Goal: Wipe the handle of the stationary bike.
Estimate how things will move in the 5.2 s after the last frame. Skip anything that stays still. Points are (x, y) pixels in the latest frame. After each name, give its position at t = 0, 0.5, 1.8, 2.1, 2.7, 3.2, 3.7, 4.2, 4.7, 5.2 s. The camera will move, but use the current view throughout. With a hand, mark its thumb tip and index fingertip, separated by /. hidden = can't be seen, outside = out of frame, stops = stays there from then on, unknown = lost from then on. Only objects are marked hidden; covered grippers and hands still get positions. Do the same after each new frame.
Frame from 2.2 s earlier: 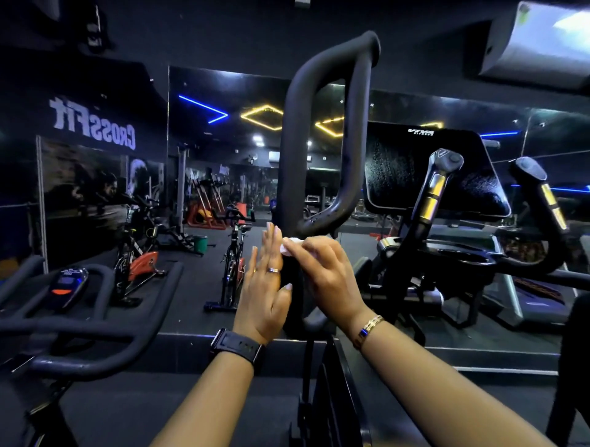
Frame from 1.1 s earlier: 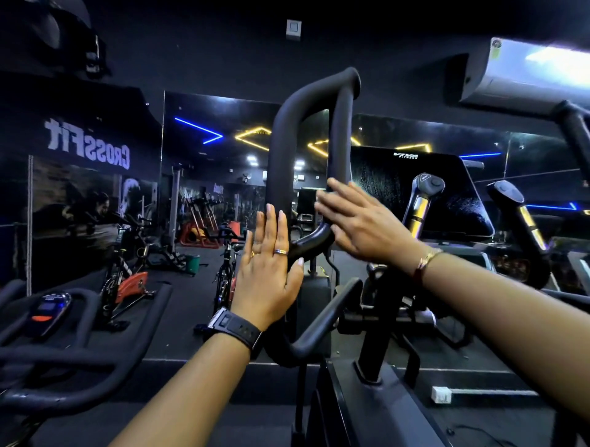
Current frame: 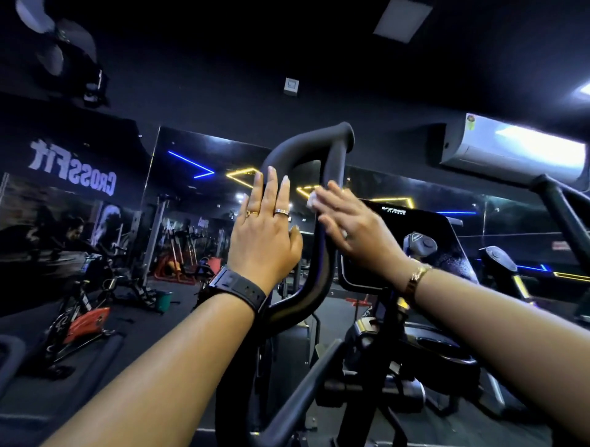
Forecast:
small white wipe: (313, 199) (314, 198) (314, 189) (331, 129) (313, 127) (288, 135) (304, 129) (337, 120) (360, 107) (338, 117)
left hand: (293, 224)/(281, 172) (299, 225)/(287, 172) (290, 230)/(281, 181) (291, 222)/(273, 172) (289, 218)/(261, 171) (289, 223)/(256, 178) (288, 237)/(257, 186) stops
right hand: (321, 217)/(315, 196) (335, 207)/(318, 193) (325, 188)/(312, 180) (348, 132)/(338, 120) (325, 124)/(318, 121) (294, 130)/(286, 131) (322, 138)/(304, 122) (339, 136)/(332, 105) (357, 112)/(350, 116) (331, 114)/(336, 130)

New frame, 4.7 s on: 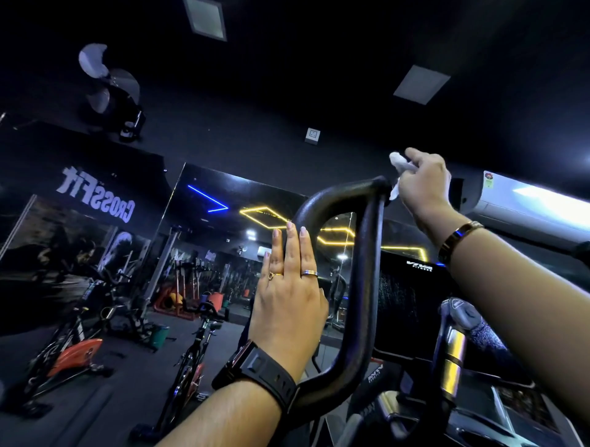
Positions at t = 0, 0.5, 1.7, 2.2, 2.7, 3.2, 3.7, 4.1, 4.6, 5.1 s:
small white wipe: (399, 164) (375, 171) (300, 198) (291, 237) (332, 194) (311, 245) (320, 264) (272, 286) (303, 264) (297, 316)
left hand: (311, 296)/(292, 235) (312, 299)/(291, 236) (315, 305)/(290, 240) (312, 348)/(261, 286) (333, 413)/(261, 320) (326, 411)/(262, 324) (332, 418)/(239, 329) (325, 413)/(228, 333) (327, 415)/(236, 330) outside/(254, 329)
right hand: (396, 169)/(388, 171) (369, 169)/(371, 184) (308, 203)/(298, 193) (291, 267)/(279, 250) (343, 215)/(336, 191) (319, 289)/(305, 244) (340, 264)/(315, 235) (287, 341)/(265, 319) (322, 279)/(304, 252) (313, 367)/(302, 313)

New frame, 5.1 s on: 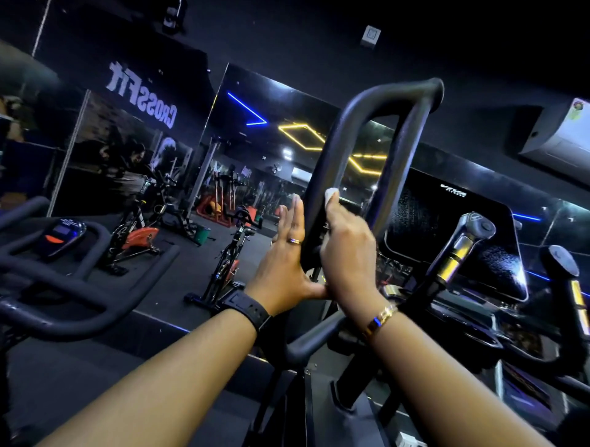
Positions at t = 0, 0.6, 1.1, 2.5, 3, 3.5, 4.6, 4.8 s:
small white wipe: (331, 195) (339, 237) (276, 349) (438, 142) (422, 114) (417, 124) hidden hidden
left hand: (341, 293)/(297, 196) (319, 267)/(320, 213) (312, 258)/(319, 217) (345, 208)/(350, 162) (347, 206)/(343, 162) (345, 208)/(342, 164) (338, 204)/(333, 165) (335, 203)/(330, 163)
right hand: (338, 233)/(335, 194) (321, 267)/(325, 241) (280, 364)/(268, 339) (441, 141)/(441, 137) (404, 144)/(394, 139) (389, 157)/(388, 153) unknown

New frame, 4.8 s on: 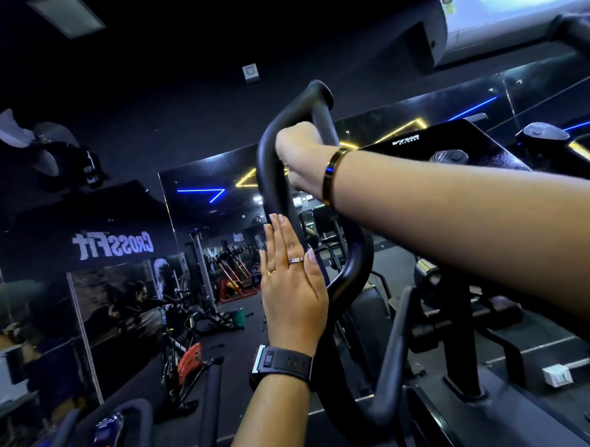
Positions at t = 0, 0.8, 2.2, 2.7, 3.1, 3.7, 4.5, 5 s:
small white wipe: hidden (302, 251) (340, 370) (358, 417) hidden hidden outside outside
left hand: (308, 251)/(277, 219) (294, 253)/(268, 217) (330, 292)/(311, 251) (345, 324)/(332, 282) (340, 342)/(329, 295) (352, 379)/(337, 334) outside outside
right hand: (287, 143)/(293, 149) (314, 267)/(304, 253) (358, 401)/(349, 348) outside/(366, 385) outside/(360, 384) (386, 438)/(376, 391) outside outside

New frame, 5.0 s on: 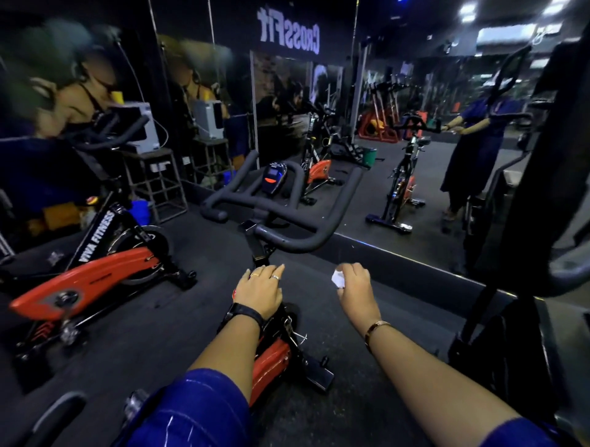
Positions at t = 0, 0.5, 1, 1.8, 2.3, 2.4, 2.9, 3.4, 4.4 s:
small white wipe: (338, 278) (304, 260) (286, 240) (254, 232) (263, 230) (270, 236) (286, 235) (302, 234) (305, 234)
left hand: (277, 285)/(280, 260) (253, 257)/(249, 246) (240, 230)/(254, 225) (235, 223)/(262, 226) (250, 217)/(269, 221) (252, 216)/(270, 220) (266, 219)/(274, 215) (285, 219)/(293, 210) (291, 227)/(298, 211)
right hand: (344, 287)/(337, 276) (308, 270)/(306, 262) (287, 246)/(290, 237) (260, 239)/(258, 230) (263, 248)/(257, 230) (271, 254)/(268, 234) (267, 244)/(267, 228) (281, 238)/(289, 235) (298, 240)/(301, 233)

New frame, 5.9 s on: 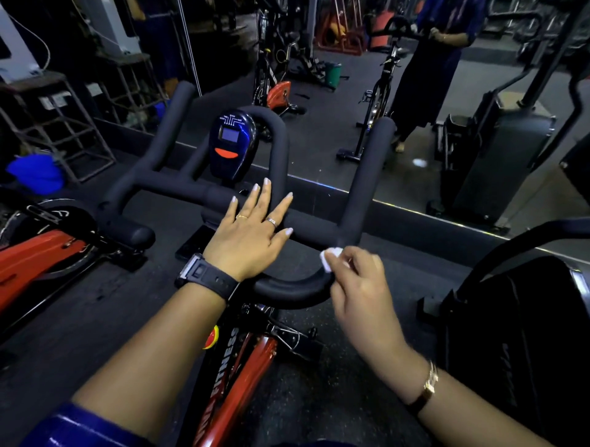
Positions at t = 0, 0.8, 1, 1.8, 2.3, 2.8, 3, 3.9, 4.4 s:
small white wipe: (330, 257) (340, 242) (352, 212) (345, 209) (362, 145) (368, 130) (368, 136) (364, 175) (397, 124)
left hand: (288, 224)/(288, 187) (287, 228)/(291, 193) (285, 228)/(290, 192) (290, 231)/(289, 195) (312, 184)/(312, 136) (311, 181)/(314, 150) (311, 181)/(314, 151) (309, 176)/(319, 154) (307, 174)/(319, 156)
right hand: (342, 272)/(330, 251) (347, 252)/(338, 233) (352, 220)/(354, 203) (345, 214)/(347, 210) (370, 158)/(370, 146) (375, 134)/(370, 133) (376, 153)/(369, 141) (382, 189)/(367, 163) (391, 118)/(388, 120)

